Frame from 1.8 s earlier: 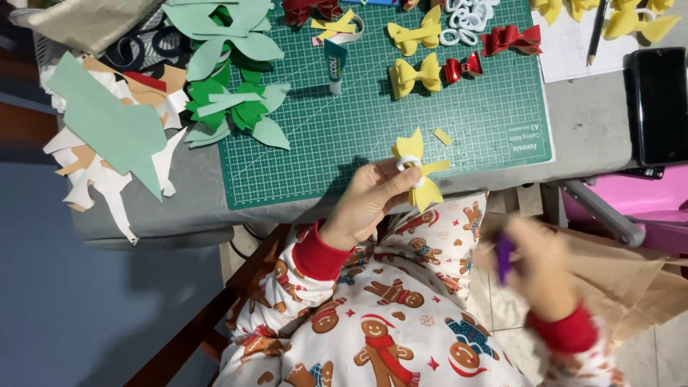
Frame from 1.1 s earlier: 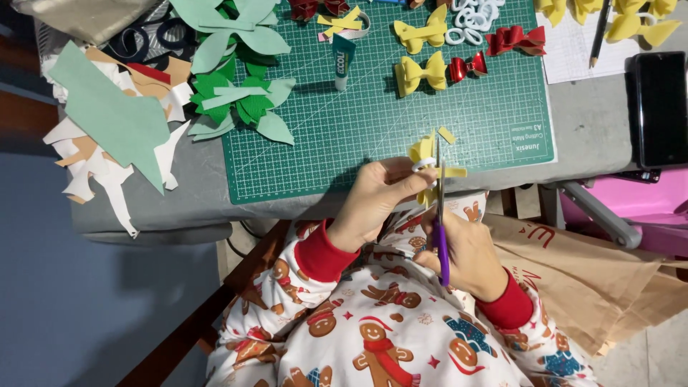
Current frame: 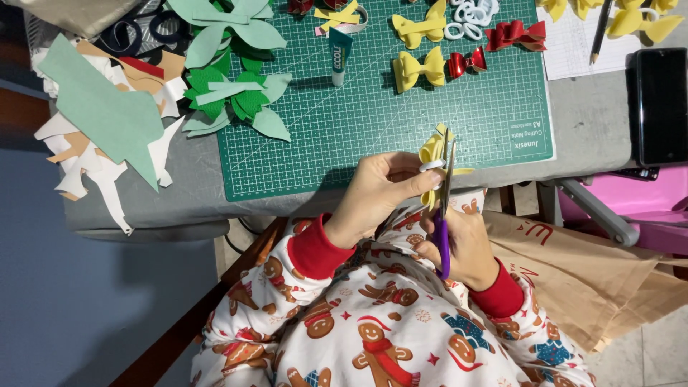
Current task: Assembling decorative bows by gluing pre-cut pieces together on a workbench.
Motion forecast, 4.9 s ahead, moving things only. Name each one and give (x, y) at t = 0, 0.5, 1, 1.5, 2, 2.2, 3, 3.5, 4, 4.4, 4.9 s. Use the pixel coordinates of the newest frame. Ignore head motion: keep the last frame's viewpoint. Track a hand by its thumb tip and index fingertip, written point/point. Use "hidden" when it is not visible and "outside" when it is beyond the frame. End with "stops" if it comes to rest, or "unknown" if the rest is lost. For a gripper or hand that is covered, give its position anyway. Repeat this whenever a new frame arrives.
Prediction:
yellow bow with white hair tie: (432, 168) (430, 167) (421, 169) (421, 177) (418, 182) (422, 184) (418, 195) (416, 195) (415, 186) (412, 186) (385, 190)
purple-handled scissors: (444, 209) (442, 209) (513, 181) (560, 135) stops
left hand: (434, 179)/(440, 172) (432, 176)/(438, 171) (421, 177)/(432, 163) (422, 187)/(433, 169) (419, 199)/(425, 169) (421, 200)/(426, 175) (414, 205)/(416, 191) (416, 209)/(419, 193) (417, 197)/(423, 181) (416, 198)/(418, 181) (390, 197)/(388, 180)
right hand: (414, 244)/(432, 229) (412, 239)/(433, 231) (484, 206)/(515, 199) (585, 157)/(593, 133) (441, 189)/(446, 179) (443, 192)/(448, 182) (437, 204)/(443, 192) (434, 207)/(441, 193) (442, 198)/(436, 182) (433, 196)/(435, 184) (418, 180)/(421, 167)

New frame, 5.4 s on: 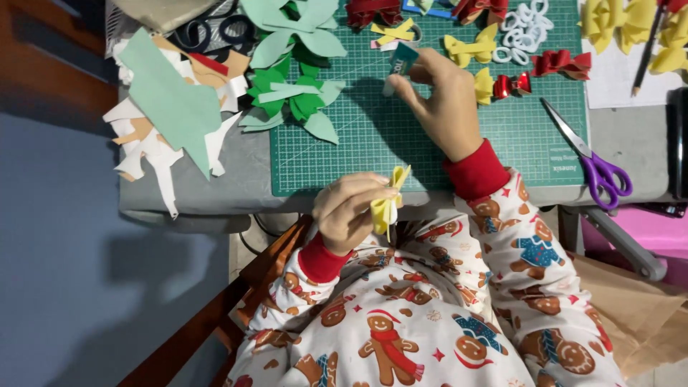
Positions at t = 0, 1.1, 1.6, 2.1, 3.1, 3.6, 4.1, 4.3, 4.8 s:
yellow bow with white hair tie: (389, 201) (416, 230) (420, 227) (424, 227) stops
teal glue tube: (401, 62) (506, 190) (490, 175) (491, 176) (509, 175) (506, 180) (506, 178) (513, 176) (506, 181)
left hand: (393, 197)/(390, 188) (414, 230)/(419, 222) (421, 229)/(425, 218) (427, 231)/(430, 220) (430, 228)/(434, 222) stops
right hand: (390, 79)/(404, 43) (542, 181)/(518, 189) (517, 161)/(497, 172) (514, 164)/(496, 175) (530, 167)/(513, 177) (527, 172)/(509, 182) (529, 168)/(509, 178) (537, 167)/(517, 177) (529, 174)/(510, 183)

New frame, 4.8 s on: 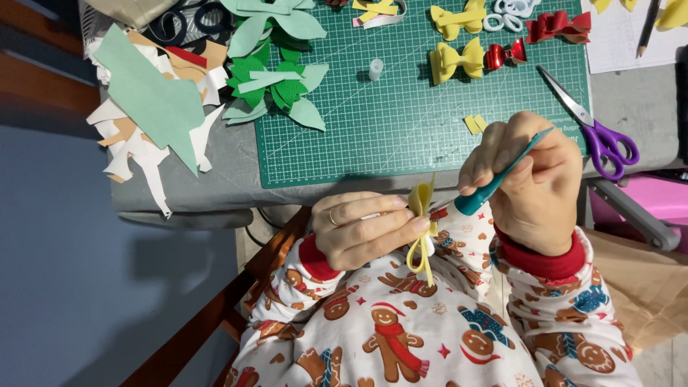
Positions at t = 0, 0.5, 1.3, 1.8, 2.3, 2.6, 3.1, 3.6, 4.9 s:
yellow bow with white hair tie: (421, 229) (423, 230) (362, 169) (369, 169) (373, 172) (376, 178) (390, 186) (394, 187) (396, 177)
teal glue tube: (497, 178) (496, 173) (430, 54) (384, 55) (391, 50) (388, 55) stops
left hand: (425, 229)/(428, 225) (429, 231)/(429, 226) (362, 173)/(366, 165) (369, 173)/(375, 164) (373, 179)/(379, 168) (378, 185)/(383, 174) (397, 195)/(400, 183) (400, 195)/(401, 180) (400, 180)/(403, 173)
right hand: (523, 167)/(505, 176) (520, 157)/(504, 170) (438, 49)/(450, 39) (390, 52)/(397, 40) (392, 64)/(406, 42) (410, 74)/(441, 28) (421, 217)/(414, 175) (409, 199)/(421, 184) (513, 147)/(522, 143)

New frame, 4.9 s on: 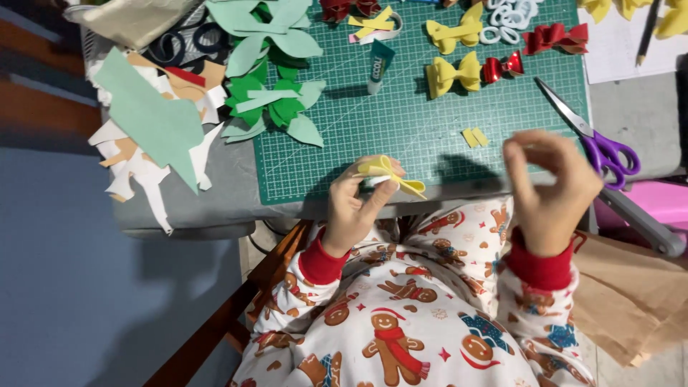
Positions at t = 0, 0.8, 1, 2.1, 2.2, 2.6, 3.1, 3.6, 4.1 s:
small yellow scrap: (480, 137) (486, 129) (496, 140) (421, 189) stops
left hand: (395, 182)/(398, 175) (404, 188)/(406, 178) stops
right hand: (506, 147)/(515, 143) (493, 134)/(508, 130) (503, 145)/(514, 145) (426, 195)/(456, 188) (423, 194)/(456, 188) (423, 195)/(451, 194) stops

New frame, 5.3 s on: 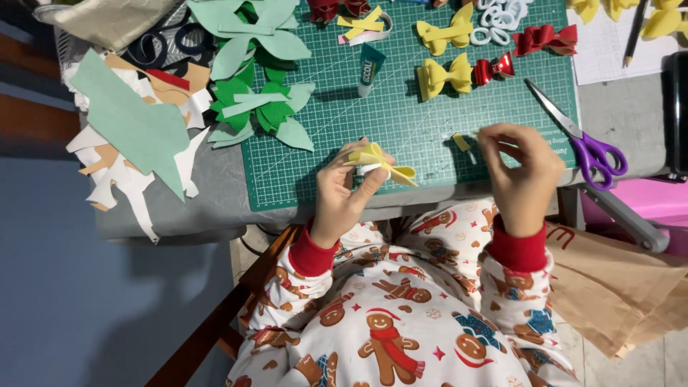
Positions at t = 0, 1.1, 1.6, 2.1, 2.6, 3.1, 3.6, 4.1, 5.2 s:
yellow bow with white hair tie: (381, 166) (383, 171) (384, 171) (384, 170) (385, 168) (384, 169) (339, 165) (340, 164) (344, 166)
yellow layered bow: (445, 76) (445, 76) (445, 76) (445, 76) (445, 76) (448, 76) (426, 118) (397, 149) (397, 149)
small flat yellow bow piece: hidden hidden hidden (454, 73) (418, 39) (396, 53) stops
narrow yellow strip: (447, 32) (447, 32) (447, 32) (447, 32) (447, 32) (447, 32) (447, 32) (450, 30) (401, 145)
left hand: (384, 171)/(387, 165) (385, 178)/(389, 169) (386, 177)/(390, 171) (387, 178)/(390, 171) (387, 175)/(390, 170) (386, 176)/(390, 170) (341, 171)/(347, 162) (342, 169)/(346, 161) (348, 170)/(351, 162)
right hand: (484, 137)/(491, 132) (495, 137)/(490, 156) (490, 122)/(499, 129) (474, 87)/(482, 61) (441, 48)/(448, 18) (457, 84)/(461, 50) (431, 123)/(436, 108) (467, 50)/(472, 37) (418, 146)/(419, 120)

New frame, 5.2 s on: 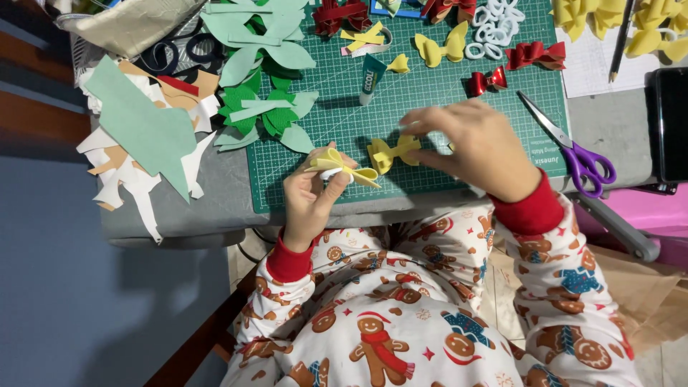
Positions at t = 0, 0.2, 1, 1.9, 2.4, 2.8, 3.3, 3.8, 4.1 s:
small shiny red bow: (488, 81) (488, 81) (488, 81) (488, 81) (488, 81) (487, 85) (466, 90) (467, 92) (479, 92)
right hand: (413, 151)/(414, 127) (467, 134)/(473, 112) (512, 152)/(496, 176) (464, 129)/(470, 151) (462, 131)/(469, 154) (499, 100)/(491, 73) (470, 99)/(477, 70) (478, 113)/(485, 72) (490, 104)/(495, 80)

